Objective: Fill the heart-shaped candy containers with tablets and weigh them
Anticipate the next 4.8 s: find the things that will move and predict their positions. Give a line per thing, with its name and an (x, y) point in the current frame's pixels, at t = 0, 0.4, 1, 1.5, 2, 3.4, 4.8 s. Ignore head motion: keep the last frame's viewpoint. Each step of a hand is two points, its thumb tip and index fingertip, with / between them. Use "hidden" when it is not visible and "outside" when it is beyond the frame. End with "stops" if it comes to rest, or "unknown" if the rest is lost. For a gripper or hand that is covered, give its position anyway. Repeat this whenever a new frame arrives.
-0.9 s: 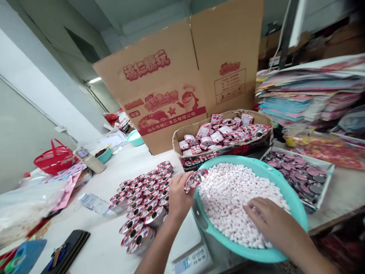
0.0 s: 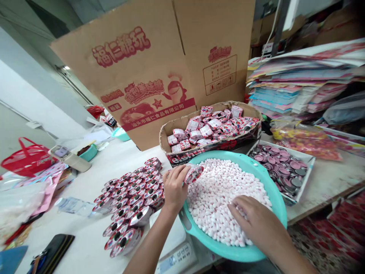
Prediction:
pink heart-shaped candy container: (193, 174) (190, 172) (155, 229) (160, 228) (160, 228) (187, 173) (171, 179)
left hand: (182, 180)/(190, 167) (188, 178)/(187, 167) (162, 234)/(153, 223) (148, 248)/(139, 239) outside/(130, 269) (183, 176)/(187, 166) (177, 184)/(168, 174)
right hand: (231, 206)/(234, 213) (232, 207)/(236, 214) (233, 211)/(239, 217) (235, 212)/(242, 215) (234, 212)/(240, 214) (233, 207)/(233, 210) (234, 208)/(236, 211)

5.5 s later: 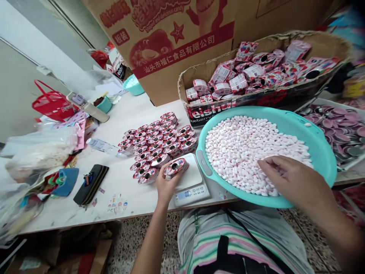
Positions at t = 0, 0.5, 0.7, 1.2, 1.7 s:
left hand: (182, 172)/(173, 164) (164, 182)/(154, 173) (151, 194)/(154, 187) (152, 194)/(159, 187) (153, 194)/(160, 188)

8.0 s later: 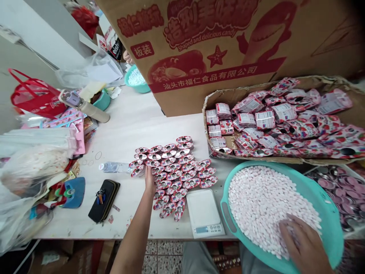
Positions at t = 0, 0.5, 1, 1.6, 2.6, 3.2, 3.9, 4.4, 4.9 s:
right hand: (285, 235)/(280, 226) (283, 232)/(280, 224) (281, 230)/(279, 222) (281, 229)/(279, 222) (281, 227)/(280, 222) (281, 231)/(279, 223) (282, 234)/(278, 226) (281, 232)/(280, 224) (282, 229)/(282, 224)

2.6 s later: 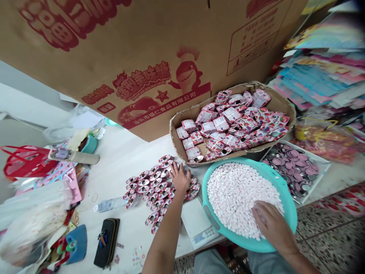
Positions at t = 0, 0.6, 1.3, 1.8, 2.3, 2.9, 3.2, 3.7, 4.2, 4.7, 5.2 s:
left hand: (188, 171)/(182, 164) (139, 199)/(136, 198) unknown
right hand: (253, 213)/(253, 209) (256, 217)/(254, 210) (258, 219)/(256, 213) (257, 217)/(256, 211) (256, 215)/(256, 210) (256, 215)/(256, 211) (256, 215)/(256, 210) (255, 208)/(254, 202) (274, 198)/(270, 199) (260, 192)/(255, 186) (230, 189)/(228, 182)

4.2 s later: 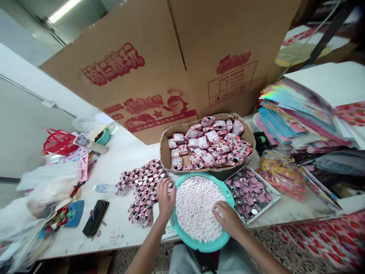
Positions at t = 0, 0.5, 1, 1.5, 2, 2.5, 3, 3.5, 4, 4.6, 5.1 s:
pink heart-shaped candy container: (177, 162) (178, 162) (173, 163) (177, 206) (193, 217) (205, 216) (204, 212) (204, 209) (203, 210) (201, 211) (192, 220)
handful of white tablets: hidden hidden hidden hidden (208, 202) (203, 209) (198, 211) (198, 208) (197, 208) (194, 206) (201, 204)
left hand: (176, 188)/(173, 182) (181, 156)/(179, 159) (171, 166)/(166, 161) (171, 209)/(166, 199) (190, 226)/(185, 214) (204, 226)/(200, 212) (203, 223)/(198, 210) (204, 220)/(198, 208) (204, 221)/(198, 208) (202, 219)/(196, 208) (189, 226)/(184, 217)
right hand: (215, 210)/(214, 211) (210, 204)/(209, 199) (192, 197)/(193, 192) (196, 198)/(200, 204) (206, 192)/(206, 196) (203, 200)/(201, 202) (198, 200)/(197, 208) (198, 195)/(198, 205) (197, 196)/(198, 210) (198, 194)/(197, 207) (201, 203)/(203, 198)

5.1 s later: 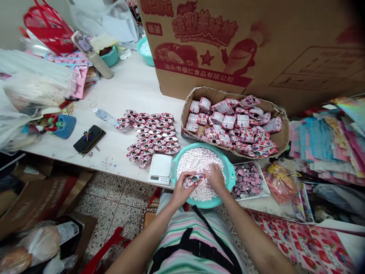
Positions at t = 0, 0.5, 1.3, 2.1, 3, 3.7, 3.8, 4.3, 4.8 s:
pink heart-shaped candy container: (193, 180) (191, 176) (205, 181) (200, 180) (159, 163) (160, 164) (160, 164) (160, 164) (164, 171)
handful of white tablets: (213, 173) (211, 173) (215, 175) hidden (223, 184) (220, 185) stops
left hand: (198, 185)/(193, 176) (195, 180)/(190, 171) (207, 188)/(209, 178) (205, 188)/(199, 178) (161, 167)/(156, 162) (152, 201)/(144, 197) (153, 202)/(146, 199) (160, 174)/(151, 166) (163, 176)/(161, 167)
right hand: (205, 171)/(209, 168) (211, 165)/(211, 172) (220, 166)/(216, 176) (242, 163)/(241, 179) (222, 172)/(225, 181) (219, 172)/(222, 181) (219, 171)/(223, 181) (219, 173)/(222, 181) (220, 176)/(219, 181)

